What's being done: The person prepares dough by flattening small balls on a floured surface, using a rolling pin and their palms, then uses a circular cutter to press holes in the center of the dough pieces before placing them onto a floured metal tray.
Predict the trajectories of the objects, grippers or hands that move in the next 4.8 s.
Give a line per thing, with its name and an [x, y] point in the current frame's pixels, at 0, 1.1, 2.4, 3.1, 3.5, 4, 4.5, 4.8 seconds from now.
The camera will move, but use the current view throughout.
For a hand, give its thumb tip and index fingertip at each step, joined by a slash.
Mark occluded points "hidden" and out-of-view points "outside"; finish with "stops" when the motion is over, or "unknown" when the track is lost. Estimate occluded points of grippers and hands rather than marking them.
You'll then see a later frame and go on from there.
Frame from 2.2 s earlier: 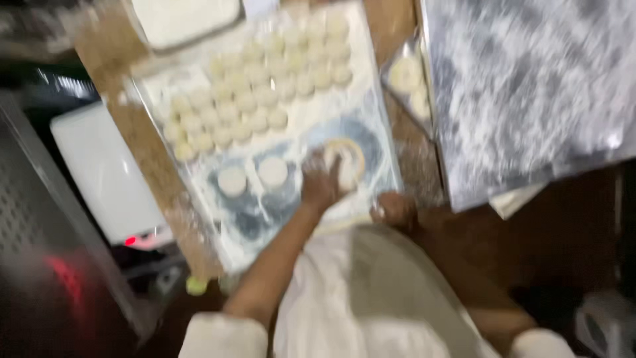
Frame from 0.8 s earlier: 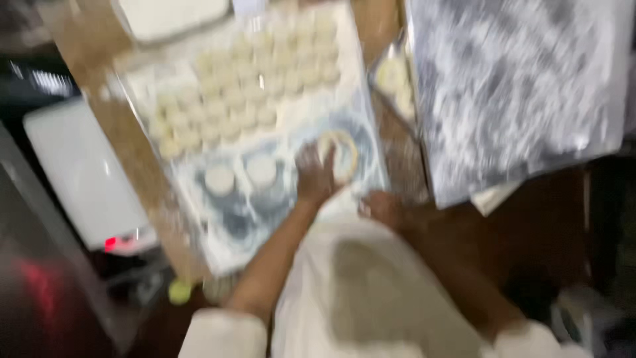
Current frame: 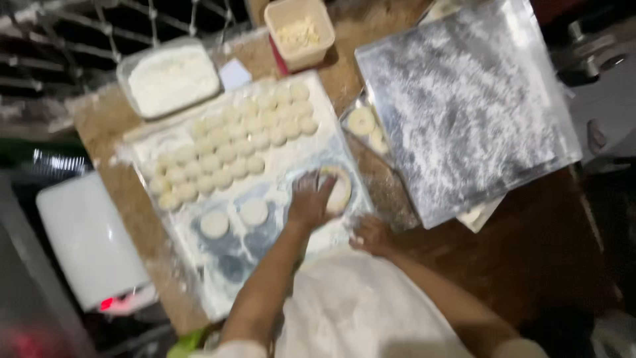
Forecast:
wooden ring mold: [330, 191] [266, 209] [217, 230] [228, 255] [240, 273] stops
flattened dough disc: [336, 194] [316, 180] stops
flattened dough disc: [253, 212] [255, 219] [285, 199] stops
flattened dough disc: [214, 224] [214, 224] [211, 236] [232, 210] stops
small metal hole cutter: hidden hidden hidden hidden hidden [210, 253] [216, 233] [218, 227]
left hand: [339, 212]/[326, 174] [295, 213]/[251, 208] [240, 234]/[189, 239] [243, 279]/[204, 264] [196, 290]/[189, 274] [213, 250]/[208, 244] [220, 228]/[222, 222] [219, 229]/[220, 218]
right hand: [343, 241]/[354, 233] [347, 239]/[362, 241] [345, 237]/[356, 238] [366, 226]/[367, 220] [360, 221]/[365, 217] [354, 220]/[368, 211] [354, 221]/[367, 216] [358, 220]/[369, 217]

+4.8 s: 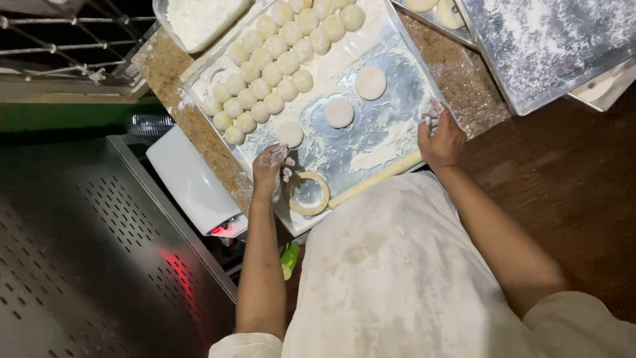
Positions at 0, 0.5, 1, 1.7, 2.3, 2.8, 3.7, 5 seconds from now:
flattened dough disc: [371, 83] [371, 83] [371, 83] [371, 83] [371, 83] [371, 83] [371, 83] [380, 102]
small metal hole cutter: [279, 154] [280, 144] [287, 140] [285, 140] [340, 115] [341, 117] [380, 82] hidden
left hand: [281, 155]/[280, 146] [273, 142]/[277, 137] [279, 136]/[285, 134] [275, 138]/[284, 134] [333, 112]/[342, 110] [339, 109]/[348, 110] [377, 78]/[385, 81] [345, 124]/[333, 121]
right hand: [422, 118]/[435, 111] [423, 120]/[431, 108] [423, 120]/[431, 115] [422, 121]/[432, 120] [422, 121]/[428, 130] [420, 124]/[428, 132] [414, 120]/[432, 129] [389, 103]/[380, 97]

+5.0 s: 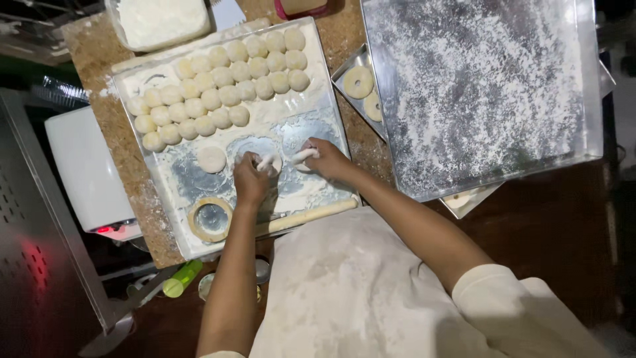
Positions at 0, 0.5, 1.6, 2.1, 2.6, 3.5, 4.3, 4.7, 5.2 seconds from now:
flattened dough disc: [304, 157] [312, 163] [376, 22] [376, 16] stops
flattened dough disc: [266, 164] [256, 169] [263, 172] [269, 165] [370, 109] [405, 8] [409, 5] stops
flattened dough disc: [211, 158] [211, 158] [211, 158] [211, 158] [211, 158] [211, 158] [211, 158] [208, 163] [223, 167]
small dough scraps: hidden hidden [322, 157] [322, 157] [322, 157] [322, 157] [322, 157] [322, 157] [298, 165]
left hand: [268, 167]/[258, 161] [259, 171]/[252, 160] [253, 169]/[245, 166] [264, 160]/[254, 157] [323, 120]/[320, 99] [283, 163]/[286, 150] [271, 162]/[272, 149] [215, 168]/[189, 157] [224, 169]/[216, 169]
right hand: [308, 163]/[303, 155] [316, 166]/[306, 151] [370, 29]/[379, 4] [375, 28]/outside [390, 91]/[370, 91] [397, 19]/outside [400, 19]/outside [339, 109]/[338, 92] [304, 174]/[298, 169]

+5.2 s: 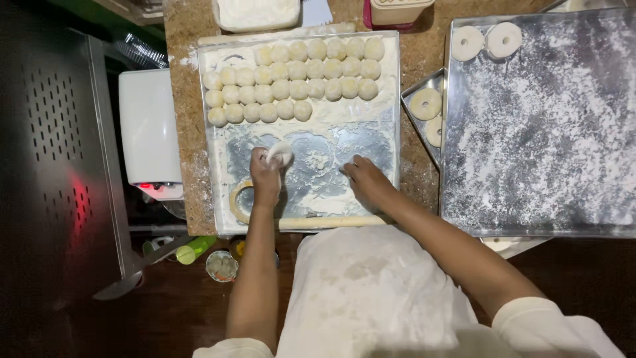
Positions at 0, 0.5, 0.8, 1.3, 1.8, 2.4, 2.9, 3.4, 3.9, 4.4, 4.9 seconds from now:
flattened dough disc: [278, 154] [273, 171] [244, 172] [264, 189] [321, 144] [531, 78] [541, 41] [548, 38] [545, 40] [538, 43] [538, 42]
small dough scraps: [347, 169] [313, 164] [291, 166] [333, 66] hidden hidden hidden hidden hidden hidden hidden
left hand: [280, 157]/[272, 154] [272, 173]/[268, 156] [227, 175]/[235, 159] [249, 188]/[257, 177] [303, 140]/[313, 128] [358, 148]/[361, 136] [335, 161]/[337, 149] [355, 151]/[355, 137] [349, 157]/[348, 145] [347, 158]/[347, 146] [303, 133]/[300, 119]
right hand: [351, 179]/[346, 173] [312, 169]/[311, 165] [287, 176]/[288, 169] [328, 83]/[326, 73] [398, 46]/[382, 41] [554, 77]/[544, 69] [529, 53]/[544, 29] [504, 62]/[519, 27] [527, 58]/[542, 28] [529, 56]/[539, 32] [530, 51]/[557, 31]

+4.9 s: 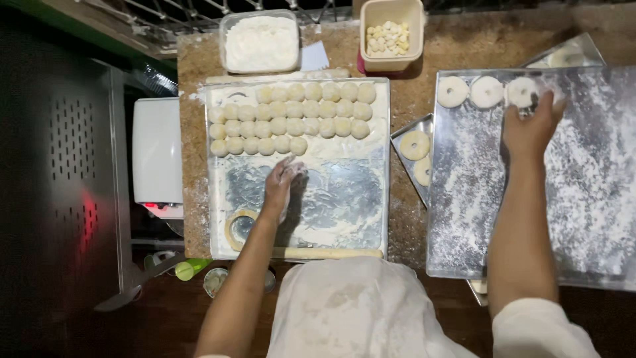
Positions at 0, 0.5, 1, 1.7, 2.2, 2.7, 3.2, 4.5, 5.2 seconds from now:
small dough ball: [264, 94] [253, 98] [240, 52] [263, 42] [254, 40] [271, 186] [277, 183] [324, 182] [307, 186]
small dough ball: [280, 93] [278, 92] [275, 91] [282, 49] [278, 43] [317, 186] [343, 187] stops
small dough ball: [296, 92] [296, 92] [296, 92] [296, 92] [296, 92] [296, 92] [300, 92] [290, 141] [278, 190]
left hand: [296, 168]/[295, 155] [276, 97]/[262, 91] [244, 57]/[239, 41] [263, 51]/[265, 39] [249, 46]/[250, 34] [274, 200]/[281, 177] [311, 97]/[295, 87] [297, 155]/[303, 141] [273, 206]/[278, 187]
right hand: [512, 105]/[536, 89] [309, 127]/[314, 110] [267, 103]/[276, 86] [273, 52]/[283, 40] [272, 58]/[276, 41] [307, 200]/[306, 177] [366, 184]/[388, 178] [322, 195]/[320, 184] [310, 198]/[307, 183]

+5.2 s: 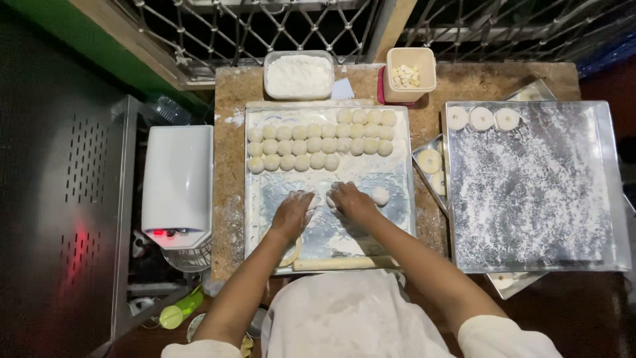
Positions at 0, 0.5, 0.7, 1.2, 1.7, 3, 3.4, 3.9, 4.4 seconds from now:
wooden ring mold: [283, 249] [283, 249] [283, 249] [283, 249] [283, 249] [283, 249] [283, 249] [283, 249] [267, 253]
small dough ball: [380, 196] [380, 196] [379, 197] [362, 206] [367, 209] stops
left hand: [310, 215]/[314, 197] [308, 220]/[315, 199] [331, 220]/[339, 201] [335, 212]/[342, 201] [307, 219]/[311, 196] [300, 216]/[316, 201] [302, 216]/[317, 202] [303, 227]/[302, 197] [303, 247]/[293, 239]
right hand: [337, 210]/[333, 196] [339, 217]/[339, 192] [371, 209]/[378, 191] [363, 217]/[359, 201] [370, 217]/[365, 200] [372, 217]/[364, 201] [370, 216]/[364, 200] [383, 240]/[386, 213] [393, 268]/[390, 254]

